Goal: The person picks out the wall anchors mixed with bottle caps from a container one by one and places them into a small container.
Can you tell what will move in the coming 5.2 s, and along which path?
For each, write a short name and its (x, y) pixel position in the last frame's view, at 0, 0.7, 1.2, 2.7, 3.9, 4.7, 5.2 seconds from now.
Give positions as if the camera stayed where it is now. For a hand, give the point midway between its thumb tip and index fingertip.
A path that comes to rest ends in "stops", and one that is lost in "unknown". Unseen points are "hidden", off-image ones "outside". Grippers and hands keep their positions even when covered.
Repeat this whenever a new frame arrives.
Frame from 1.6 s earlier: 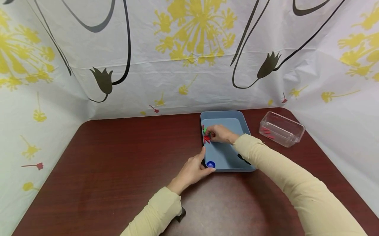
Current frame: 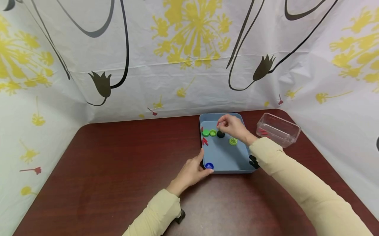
red wall anchor: (218, 124) (265, 115) (271, 121) hidden hidden hidden hidden
right hand: (223, 125) (268, 115) (275, 122) (251, 118) (210, 139) stops

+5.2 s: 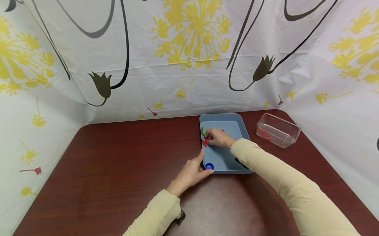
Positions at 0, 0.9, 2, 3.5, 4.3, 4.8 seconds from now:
red wall anchor: (206, 141) (214, 127) (269, 120) hidden hidden hidden
right hand: (209, 141) (218, 127) (272, 121) (256, 117) (216, 134) (211, 141)

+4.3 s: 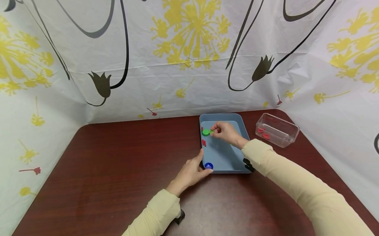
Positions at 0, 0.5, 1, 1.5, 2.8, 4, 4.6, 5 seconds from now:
red wall anchor: (205, 143) (205, 143) (205, 142) (205, 142) (253, 116) (274, 125) stops
right hand: (215, 134) (211, 141) (209, 143) (210, 143) (256, 117) (278, 125) (277, 128) (277, 128)

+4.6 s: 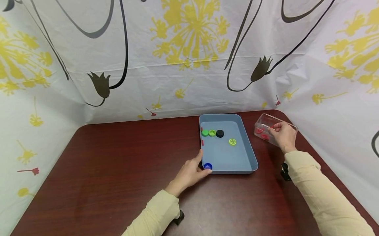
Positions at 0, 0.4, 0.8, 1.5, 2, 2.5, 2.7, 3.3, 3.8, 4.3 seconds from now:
right hand: (276, 129) (275, 129) (273, 126) (231, 121) (214, 130) (208, 138) (207, 140) stops

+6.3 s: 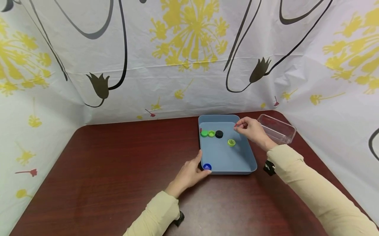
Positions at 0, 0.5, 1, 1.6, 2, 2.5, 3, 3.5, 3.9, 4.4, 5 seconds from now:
red wall anchor: (236, 126) (252, 124) (265, 125) (273, 127) (274, 128) (275, 129) hidden hidden hidden hidden hidden
right hand: (239, 127) (256, 126) (270, 125) (277, 128) (279, 129) (279, 131) (280, 130) (268, 124) (244, 118) (226, 119) (215, 124)

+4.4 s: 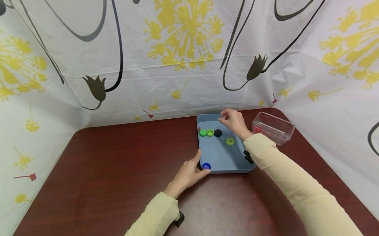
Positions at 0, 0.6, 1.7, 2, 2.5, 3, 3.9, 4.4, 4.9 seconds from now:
right hand: (223, 118) (213, 123) (204, 125) (204, 125) (204, 125) (203, 127) (203, 129) stops

